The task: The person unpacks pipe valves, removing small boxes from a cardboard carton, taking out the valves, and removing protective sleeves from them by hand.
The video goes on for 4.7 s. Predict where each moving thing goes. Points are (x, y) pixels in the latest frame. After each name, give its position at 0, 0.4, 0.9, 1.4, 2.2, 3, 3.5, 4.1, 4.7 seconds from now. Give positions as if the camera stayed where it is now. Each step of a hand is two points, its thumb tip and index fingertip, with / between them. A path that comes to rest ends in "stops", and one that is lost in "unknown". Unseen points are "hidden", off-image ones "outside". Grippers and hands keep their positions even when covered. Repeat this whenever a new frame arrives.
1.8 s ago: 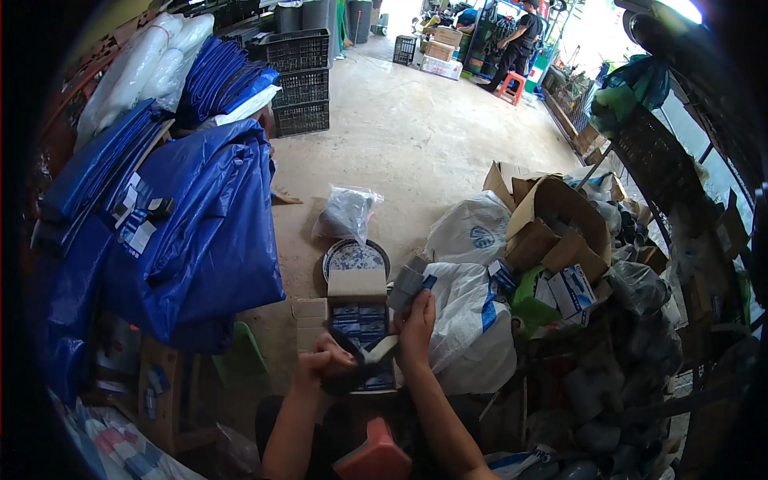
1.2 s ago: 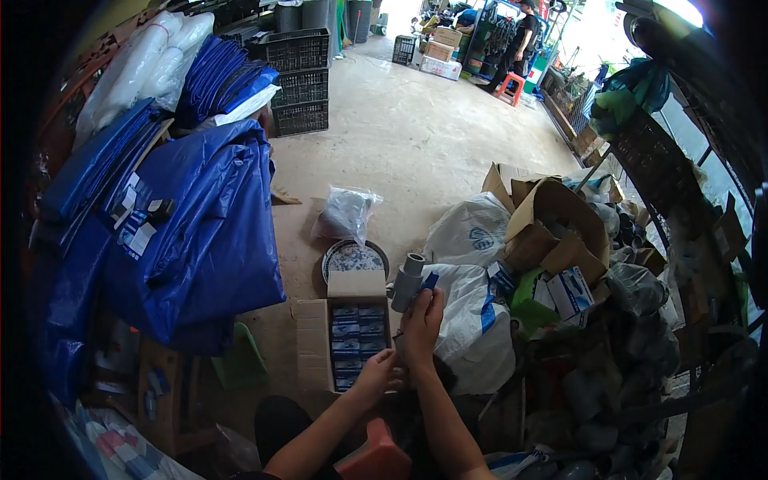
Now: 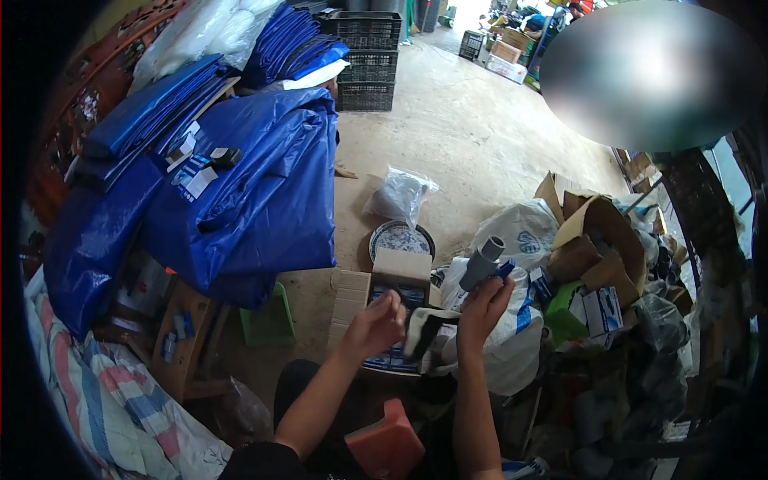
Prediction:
gray pipe valve with blue handle: (484, 264) (463, 263) (469, 263) (396, 298) (412, 300) (427, 313) (419, 370) (395, 388) (382, 369)
black cloth with white band: (430, 340) (425, 363) (371, 305) (390, 280) (393, 289) (413, 319) (403, 386) (383, 404) (376, 387)
left hand: (389, 304)/(396, 309) (430, 356)/(441, 345) (362, 283)/(374, 285) (385, 275)/(397, 270) (388, 285)/(391, 291) (413, 313)/(423, 317) (398, 359)/(408, 366) (374, 370)/(387, 372) (363, 362)/(383, 361)
right hand: (495, 278)/(489, 275) (476, 276)/(478, 270) (481, 272)/(476, 271) (412, 295)/(416, 296) (426, 291)/(434, 286) (436, 316)/(440, 301) (416, 380)/(428, 367) (408, 395)/(416, 384) (438, 426)/(438, 420)

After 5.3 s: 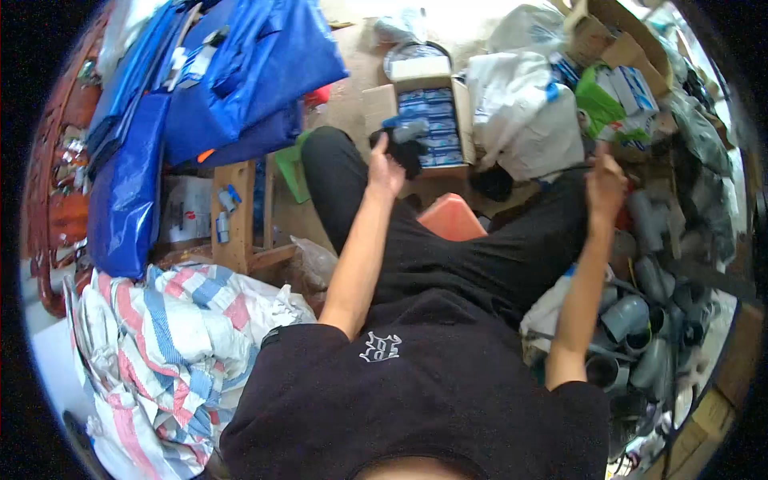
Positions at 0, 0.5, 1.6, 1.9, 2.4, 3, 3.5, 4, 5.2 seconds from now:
gray pipe valve with blue handle: (408, 128) (404, 130) (393, 140) (400, 144) (406, 150) (413, 158) (467, 130) (460, 144) hidden
black cloth with white band: (402, 154) (398, 149) (395, 161) (394, 160) (407, 168) (422, 180) (420, 124) (462, 173) (462, 170)
left hand: (385, 132)/(403, 127) (383, 132)/(403, 128) (377, 138)/(398, 125) (384, 144)/(404, 137) (370, 143)/(383, 133) (394, 158)/(417, 148) (437, 134)/(428, 126) (465, 158)/(452, 149) (434, 137)/(426, 149)
right hand: (593, 162)/(595, 162) (676, 265)/(671, 263) unknown

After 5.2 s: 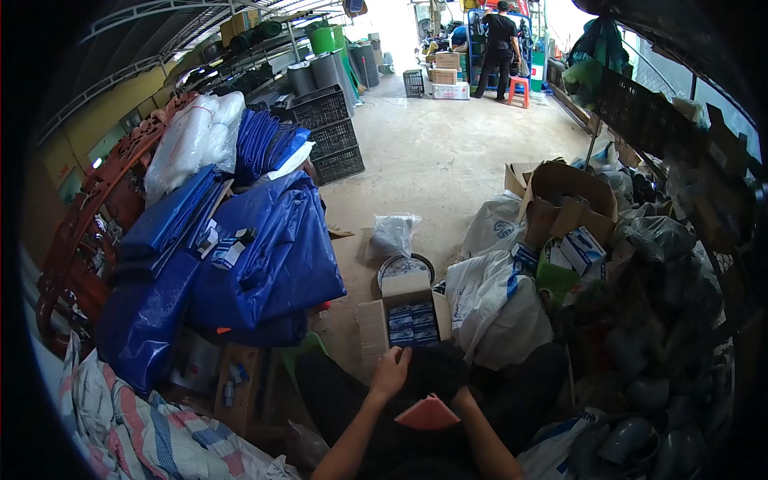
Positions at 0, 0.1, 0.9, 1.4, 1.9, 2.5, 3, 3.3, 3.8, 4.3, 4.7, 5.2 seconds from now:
gray pipe valve with blue handle: hidden hidden hidden (413, 354) (408, 338) (380, 293) (387, 310) (368, 311) (386, 310) (402, 320) (394, 329) hidden
black cloth with white band: (433, 370) (432, 370) (437, 365) (441, 357) (439, 353) (428, 313) (421, 338) (437, 337) (406, 320) (408, 338) (429, 348) (390, 326)
left hand: (408, 347)/(404, 356) (404, 344)/(402, 357) (422, 348)/(418, 355) (414, 345)/(415, 348) (411, 332)/(412, 328) (385, 291)/(401, 286) (366, 312)/(402, 303) (330, 318)/(375, 293) (380, 311)/(395, 299) (384, 316)/(399, 323) (373, 315)/(407, 319) (406, 333)/(410, 318)
right hand: (429, 378)/(429, 365) (433, 377)/(433, 361) (436, 373)/(431, 365) (449, 365)/(443, 355) (429, 362)/(428, 350) (423, 351)/(421, 349) (418, 357)/(407, 343) (441, 364)/(434, 349) (392, 339)/(398, 318) (394, 349)/(403, 333) (432, 340)/(435, 327) (405, 319)/(412, 290)

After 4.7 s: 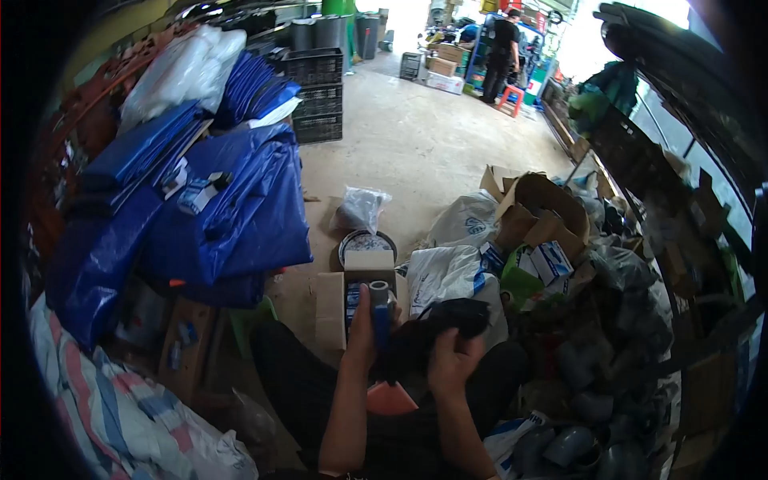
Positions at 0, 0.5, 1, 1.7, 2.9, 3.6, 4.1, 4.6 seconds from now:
gray pipe valve with blue handle: (380, 307) hidden hidden hidden hidden hidden (436, 311) (395, 327)
black cloth with white band: (432, 332) (387, 304) (410, 302) (424, 303) (421, 336) (445, 298) (436, 329) (415, 347)
left hand: (360, 289)/(394, 298) (393, 313)/(395, 298) (400, 304)/(417, 278) (401, 313)/(425, 293) (393, 313)/(399, 296) (442, 321)/(441, 308) (410, 316)/(416, 295) (413, 330)/(402, 307)
right hand: (438, 325)/(440, 311) (407, 299)/(416, 270) (413, 319)/(441, 278) (423, 318)/(448, 283) (418, 314)/(413, 282) (476, 291)/(463, 285) (440, 314)/(429, 310) (422, 324)/(409, 330)

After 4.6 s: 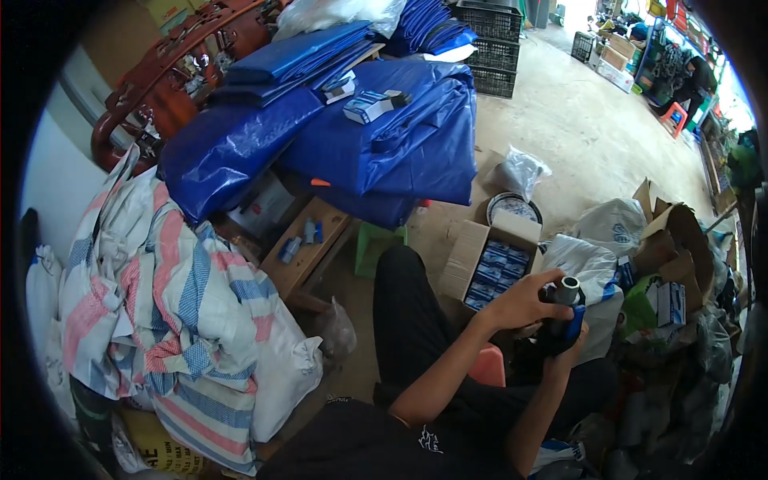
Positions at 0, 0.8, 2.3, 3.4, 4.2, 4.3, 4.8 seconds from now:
gray pipe valve with blue handle: (566, 304) (545, 275) (408, 245) (295, 235) stops
black cloth with white band: (553, 330) (538, 317) (496, 305) (527, 315) (494, 325) stops
left hand: (569, 313)/(564, 286) (538, 262)/(539, 251) (400, 232)/(410, 231) (357, 249)/(363, 248) (501, 319)/(503, 327) (495, 318)/(500, 316) (499, 321)/(503, 315)
right hand: (571, 310)/(555, 311) (552, 301)/(538, 296) (508, 306)/(512, 296) (532, 323)/(538, 316) (503, 330)/(506, 321) stops

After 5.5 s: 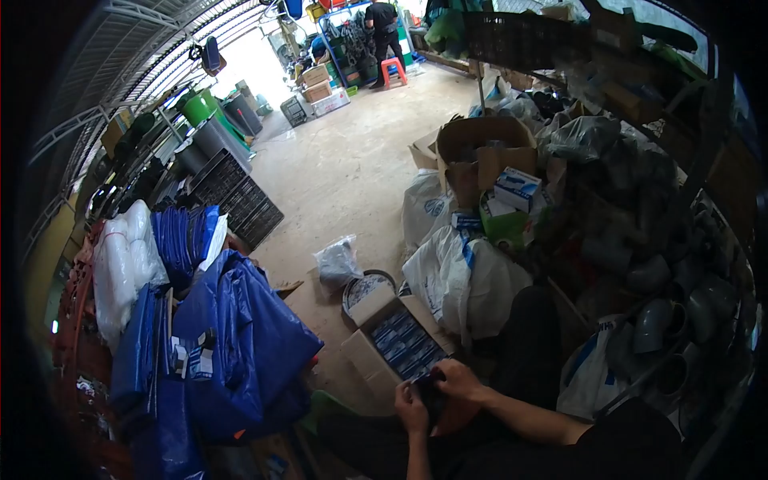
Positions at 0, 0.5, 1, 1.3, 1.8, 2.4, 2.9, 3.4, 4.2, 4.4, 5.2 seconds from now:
black cloth with white band: (430, 391) (459, 381) (446, 366) (462, 384) (444, 364) (453, 339) (444, 349) (452, 358) (447, 351) stops
left hand: (413, 384)/(413, 382) (487, 387)/(487, 378) (446, 354)/(446, 348) (517, 374)/(515, 364) (434, 354)/(429, 349) (402, 347)/(399, 346) (398, 365)/(397, 351) (408, 362)/(403, 350) (400, 365)/(407, 353) (404, 361)/(406, 351) (410, 357)/(399, 349)
right hand: (436, 380)/(434, 370) (444, 351)/(442, 364) (445, 360)/(440, 362) (473, 371)/(468, 371) (453, 366)/(451, 362) (452, 354)/(448, 340) (442, 355)/(440, 346) (445, 366)/(443, 355) (440, 361)/(446, 340) (440, 362)/(444, 336) (443, 356)/(440, 343)

